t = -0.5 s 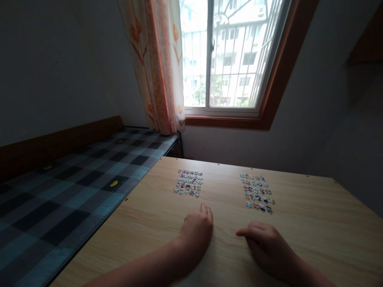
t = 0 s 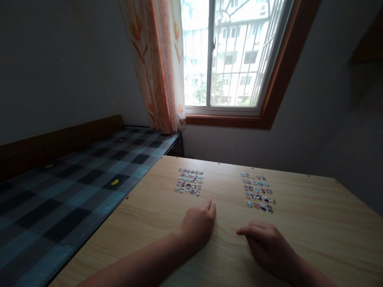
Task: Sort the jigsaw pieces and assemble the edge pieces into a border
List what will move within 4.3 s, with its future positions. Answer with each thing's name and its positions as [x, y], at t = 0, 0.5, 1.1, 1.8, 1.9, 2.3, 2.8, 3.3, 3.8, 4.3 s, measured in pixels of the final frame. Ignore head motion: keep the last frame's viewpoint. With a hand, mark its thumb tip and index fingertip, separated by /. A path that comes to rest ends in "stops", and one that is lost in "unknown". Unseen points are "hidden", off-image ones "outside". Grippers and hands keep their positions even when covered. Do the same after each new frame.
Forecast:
left hand: [207, 219]/[214, 204] [211, 219]/[216, 204] [213, 218]/[213, 218] [192, 184]/[190, 178] [191, 182]/[190, 177] [187, 179]/[189, 177] [189, 177]/[188, 175] [188, 178]/[188, 177] stops
right hand: [248, 236]/[237, 238] [247, 237]/[237, 238] [248, 236]/[237, 238] [248, 236]/[237, 237] [248, 234]/[236, 236] [247, 231]/[235, 231] [245, 230]/[233, 230] stops

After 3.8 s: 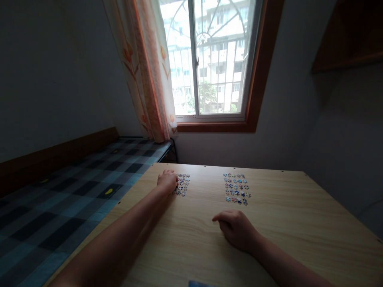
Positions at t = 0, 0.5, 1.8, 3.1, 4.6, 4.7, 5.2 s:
left hand: [177, 183]/[178, 182] [177, 183]/[176, 184] [208, 209]/[205, 209] [182, 194]/[182, 196] [203, 215]/[204, 217] [205, 212]/[205, 216] [208, 212]/[209, 213]
right hand: [222, 223]/[211, 224] [222, 222]/[211, 224] [224, 219]/[214, 219] [226, 219]/[217, 208] stops

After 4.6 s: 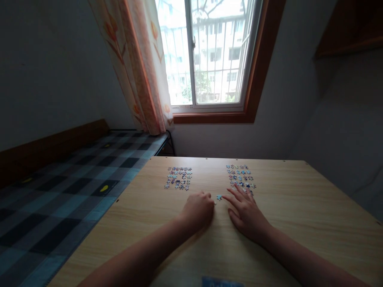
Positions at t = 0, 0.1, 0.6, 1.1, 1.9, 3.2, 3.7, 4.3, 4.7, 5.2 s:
left hand: [209, 209]/[209, 211] [210, 206]/[210, 210] [213, 205]/[214, 206] [217, 200]/[217, 203] [218, 200]/[215, 205] [218, 204]/[223, 201] stops

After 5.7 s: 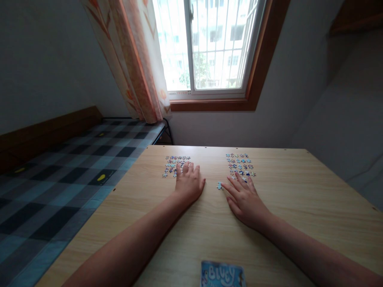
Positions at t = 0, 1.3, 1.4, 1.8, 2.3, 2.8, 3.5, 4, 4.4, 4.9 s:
pale multicolored jigsaw piece: hidden hidden hidden hidden [210, 185] [219, 189] [222, 191] stops
left hand: [204, 178]/[200, 167] [207, 184]/[200, 184] [207, 183]/[200, 184] [209, 184]/[210, 186] [209, 186]/[209, 185] [220, 192]/[221, 188] [221, 191]/[222, 189] [220, 191]/[220, 190] [215, 188]/[218, 190] [215, 189]/[222, 188]

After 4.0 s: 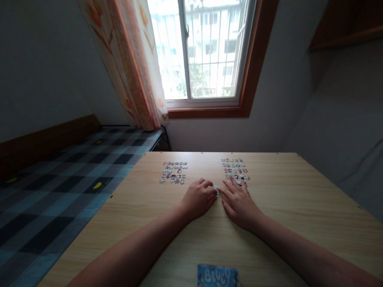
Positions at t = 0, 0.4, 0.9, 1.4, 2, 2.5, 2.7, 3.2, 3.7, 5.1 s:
left hand: [216, 196]/[216, 194] [211, 193]/[214, 194] [211, 194]/[218, 192] [216, 193]/[220, 192] [216, 192]/[219, 192] [215, 193]/[219, 194] [213, 194]/[218, 192] [214, 198]/[217, 199] [214, 199]/[216, 199] [211, 202]/[204, 209]
right hand: [224, 201]/[217, 190] [225, 201]/[220, 194] [225, 201]/[223, 198] [226, 201]/[224, 196] [226, 200]/[223, 194] [226, 200]/[224, 197] [225, 201]/[223, 198] [226, 203]/[223, 202] stops

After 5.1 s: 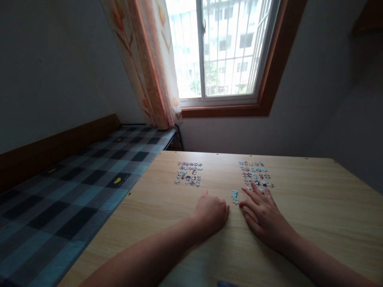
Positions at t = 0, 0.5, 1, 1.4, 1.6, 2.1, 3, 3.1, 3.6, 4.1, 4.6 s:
left hand: [229, 207]/[221, 213] [229, 206]/[221, 212] [229, 206]/[222, 211] [229, 206]/[221, 211] [229, 206]/[221, 210] [213, 176]/[209, 181] [180, 142]/[185, 150] [180, 142]/[184, 149] [189, 155]/[192, 157] [191, 160]/[195, 162] [194, 159]/[198, 158]
right hand: [245, 211]/[239, 208] [245, 211]/[239, 208] [245, 211]/[239, 208] [245, 211]/[239, 208] [245, 211]/[239, 208] [246, 209]/[237, 205] [245, 206]/[235, 201] [245, 206]/[235, 202] stops

